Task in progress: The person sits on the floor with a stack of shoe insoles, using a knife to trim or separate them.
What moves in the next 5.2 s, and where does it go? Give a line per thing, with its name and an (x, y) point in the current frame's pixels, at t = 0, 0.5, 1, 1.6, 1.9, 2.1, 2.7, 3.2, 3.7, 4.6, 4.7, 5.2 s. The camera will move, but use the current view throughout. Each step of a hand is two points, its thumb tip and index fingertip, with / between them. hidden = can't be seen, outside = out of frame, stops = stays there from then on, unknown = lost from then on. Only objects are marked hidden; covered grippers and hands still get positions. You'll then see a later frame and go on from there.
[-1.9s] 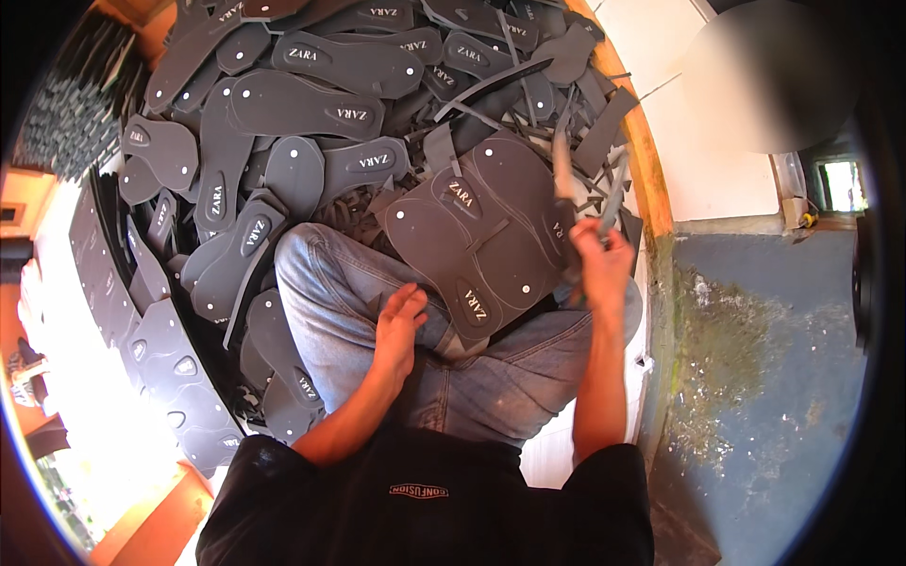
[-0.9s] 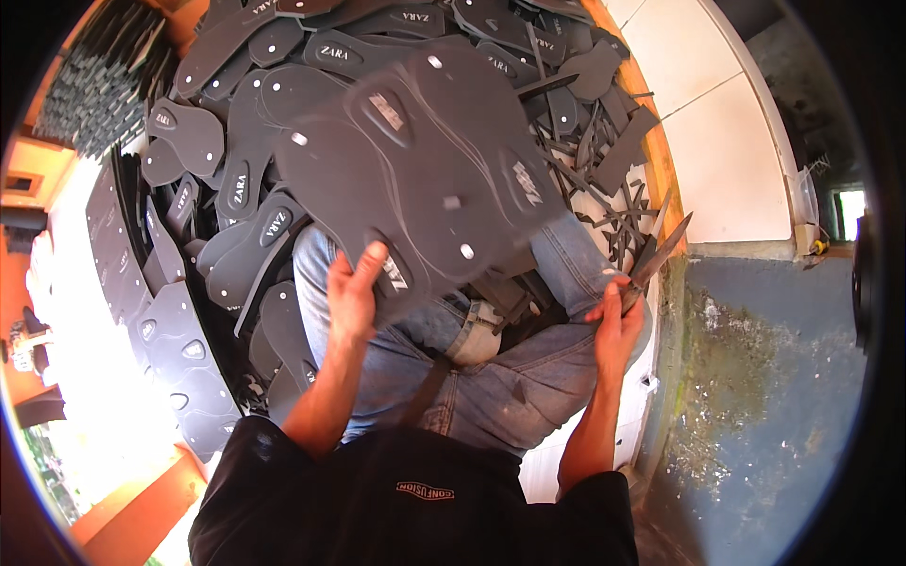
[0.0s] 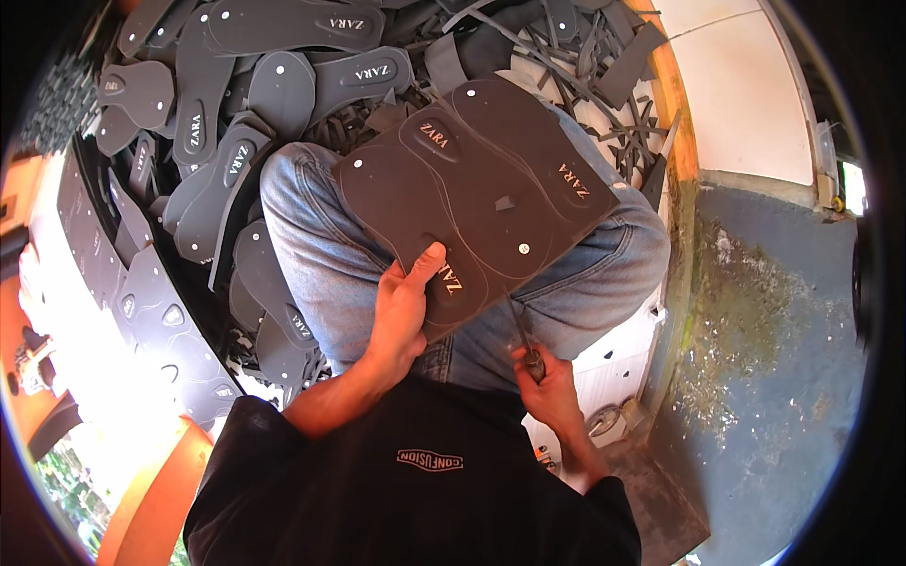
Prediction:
wide-bladed knife: (525, 337) (524, 337) (513, 327) (507, 315) (503, 308) (500, 309) hidden hidden hidden hidden hidden (359, 119)
black foam insole sheet: (474, 198) (460, 195) (444, 188) (438, 174) (434, 176) (433, 176) (432, 176) (426, 180) (422, 175) (406, 174) (404, 176) (425, 156)
left hand: (437, 243)/(449, 243) (434, 244)/(447, 244) (432, 251)/(443, 252) (434, 252)/(442, 251) (435, 251)/(444, 251) (437, 251)/(445, 251) (442, 241)/(451, 241) (442, 236)/(452, 238) (434, 239)/(446, 241) (420, 247)/(436, 250) (418, 250)/(434, 251) (360, 337)/(372, 335)
right hand: (520, 365)/(518, 357) (521, 366)/(518, 357) (515, 354)/(515, 352) (504, 329)/(506, 327) (494, 317)/(498, 313) (489, 312)/(491, 307) (450, 281)/(463, 254) (442, 259)/(456, 229) (441, 232)/(455, 204) (450, 191)/(464, 174) (449, 191)/(464, 173) (367, 173)/(381, 172)

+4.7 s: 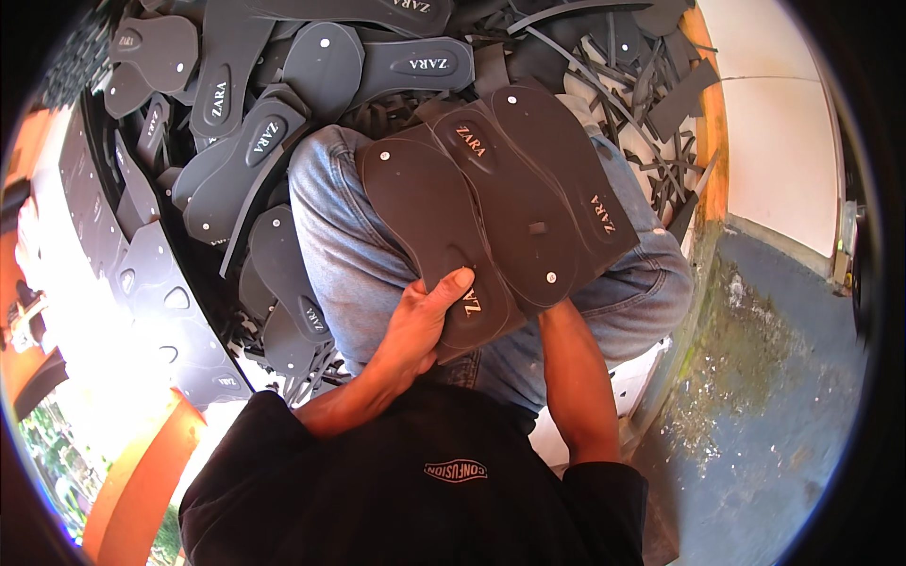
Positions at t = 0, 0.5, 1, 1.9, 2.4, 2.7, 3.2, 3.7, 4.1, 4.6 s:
wide-bladed knife: hidden (408, 109) (498, 238) (531, 155) (639, 239) (591, 295) (566, 260) (526, 316) (518, 295) (565, 196)
black foam insole sheet: (498, 215) (528, 199) stops
black ZARA insole: hidden (388, 285) (405, 337) (438, 354) (480, 199) (509, 221) (466, 240) (440, 288) (441, 334) (452, 345)
left hand: (465, 268)/(476, 267) (390, 350)/(400, 346) (379, 238)/(395, 235) (456, 259)/(464, 259) (526, 246)/(532, 232) (532, 250)/(536, 244) (501, 291)/(501, 278) (396, 183)/(413, 189) (453, 234)/(461, 246) (476, 242)/(491, 251)
right hand: (494, 201)/(509, 184) (412, 171)/(423, 170) (448, 290)/(461, 312) (493, 215)/(506, 236) (576, 259)/(569, 280) (578, 307)/(586, 334) (555, 267)/(561, 279) (499, 348)/(509, 358) (507, 314)/(523, 332) (520, 252)/(528, 273)

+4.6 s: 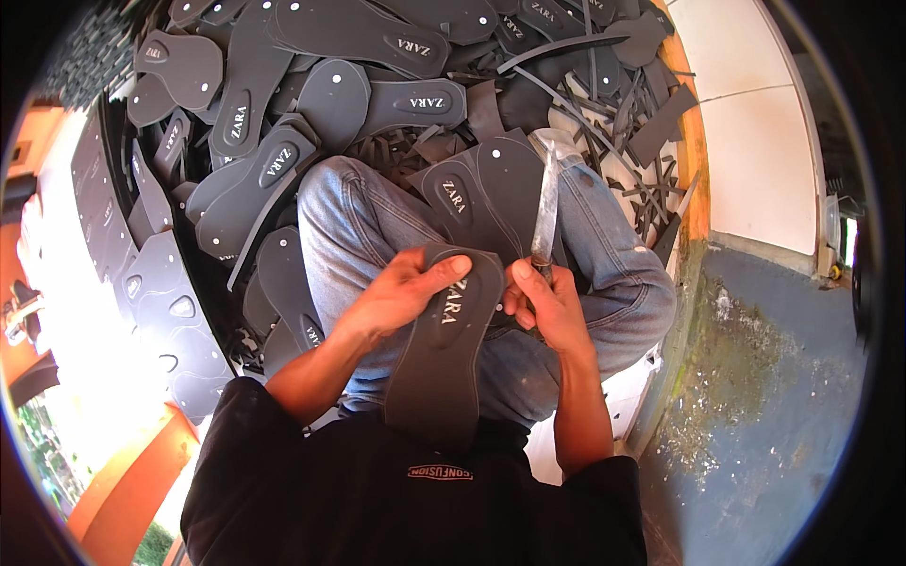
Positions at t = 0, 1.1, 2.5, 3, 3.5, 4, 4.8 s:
wide-bladed knife: (545, 215) (553, 322) (581, 264) (619, 304) (550, 376) (541, 387) (525, 357)
black foam insole sheet: (493, 201) (493, 201) (493, 201) (467, 169) (492, 280) (496, 276) (481, 261)
black ZARA insole: (443, 347) (452, 243) (231, 37) stops
left hand: (465, 256)/(479, 267) (515, 278)/(515, 281) (517, 293)/(502, 271) (468, 264)/(468, 242) (483, 330)/(485, 316) (480, 324)/(483, 310) (463, 326)/(468, 310)
right hand: (505, 267)/(514, 287) (544, 335)/(550, 350) (551, 286)/(540, 288) (577, 311)/(566, 316) (542, 404)/(540, 396) (536, 415)/(532, 409) (520, 374)/(524, 377)

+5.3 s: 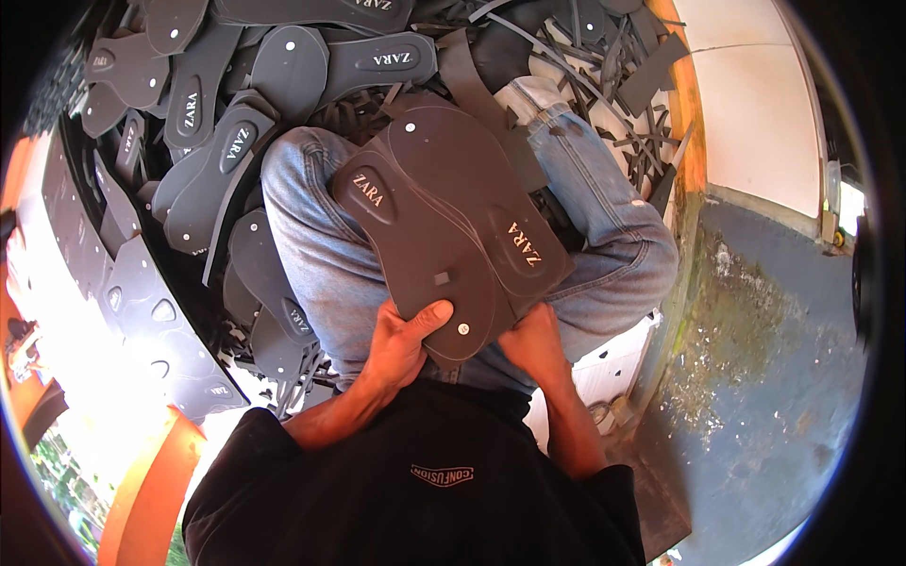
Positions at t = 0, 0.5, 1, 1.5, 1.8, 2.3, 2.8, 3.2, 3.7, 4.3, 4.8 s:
wide-bladed knife: hidden hidden hidden hidden (444, 116) (515, 214) (492, 252) (563, 126) (586, 259) (530, 267) (505, 293)
black foam insole sheet: (450, 229) (436, 234) (425, 236) (466, 183) stops
black ZARA insole: hidden hidden hidden (415, 262) (397, 283) (423, 318) (432, 327) (455, 306) (451, 188) (428, 221) (404, 280)
left hand: (445, 305)/(450, 286) (442, 305)/(449, 289) (440, 306)/(448, 286) (441, 311)/(450, 287) (413, 350)/(424, 320) (404, 209)/(410, 212) (435, 226)/(432, 233) (424, 185)/(438, 192) (505, 224)/(512, 229) (478, 275)/(481, 273) (357, 190)/(373, 194)
right hand: (497, 315)/(500, 307) (489, 288)/(486, 254) (481, 257)/(482, 224) (426, 212)/(426, 196) (417, 171)/(407, 188) (462, 266)/(472, 285) (481, 256)/(497, 270) (516, 191)/(511, 214) (551, 267)/(553, 293) (519, 277)/(526, 293) (470, 342)/(473, 334)

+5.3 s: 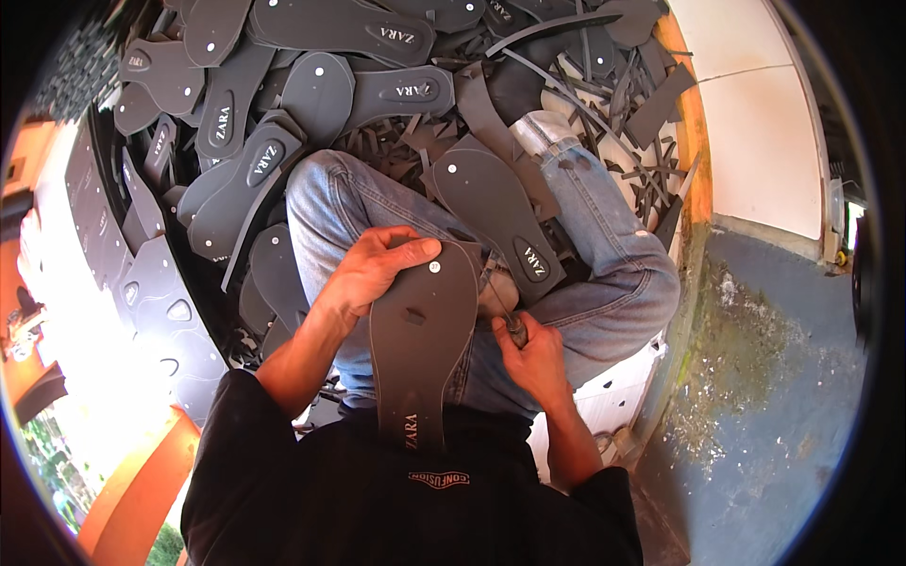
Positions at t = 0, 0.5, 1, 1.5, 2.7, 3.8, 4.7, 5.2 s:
wide-bladed knife: (507, 311) (524, 191) (607, 257) (553, 326) (566, 249) (533, 318) (526, 258) (660, 239)
black foam insole sheet: (495, 215) (495, 215) (495, 215) (495, 215) (496, 211) (461, 346) (473, 345) (477, 208)
black ZARA insole: (422, 344) (434, 356) (476, 211) (463, 234) outside stops
left hand: (438, 248)/(434, 257) (460, 248)/(458, 259) (518, 248)/(520, 250) (504, 267)/(506, 270) (461, 185)/(447, 154) (486, 266)/(466, 274) (493, 284)/(491, 285) (514, 282)/(518, 255)
right hand: (497, 322)/(512, 335) (495, 257)/(492, 269) (549, 275)/(548, 298) (541, 335)/(546, 350) (540, 273)/(540, 289) (527, 322)/(541, 337) (522, 280)/(529, 276) (590, 234)/(588, 251)

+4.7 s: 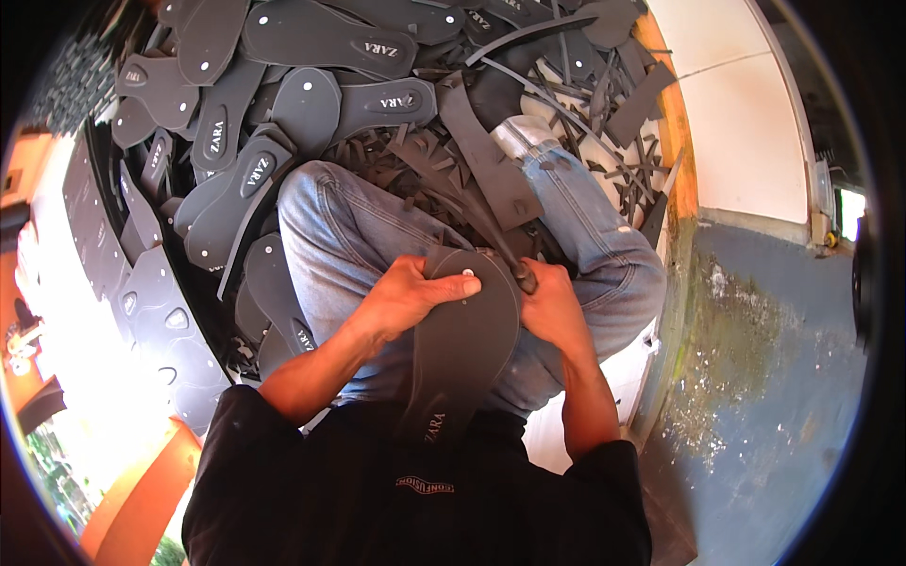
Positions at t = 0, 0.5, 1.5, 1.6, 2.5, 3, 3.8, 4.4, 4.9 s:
wide-bladed knife: (510, 258) (639, 230) (514, 292) (510, 288) (505, 281) (492, 312) (548, 191) (559, 267) (537, 255)
black foam insole sheet: (460, 342) (458, 210) (428, 252) (426, 253) (419, 286) (409, 343) (435, 338) (442, 192) (436, 200)
left hand: (476, 282)/(476, 284) (498, 280)/(502, 254) (439, 289)/(445, 279) (437, 290)/(444, 280) (373, 218)/(382, 225) (423, 236)/(426, 254) (441, 229)/(454, 253) (507, 190)/(510, 214) (502, 199)/(503, 218)
right hand: (506, 278)/(514, 275) (568, 229)/(568, 246) (517, 309)/(524, 314) (512, 302)/(520, 307) (468, 333)/(477, 342) (479, 316)/(501, 337) (500, 240)/(498, 256) (542, 267)/(550, 292) (525, 275)/(532, 290)

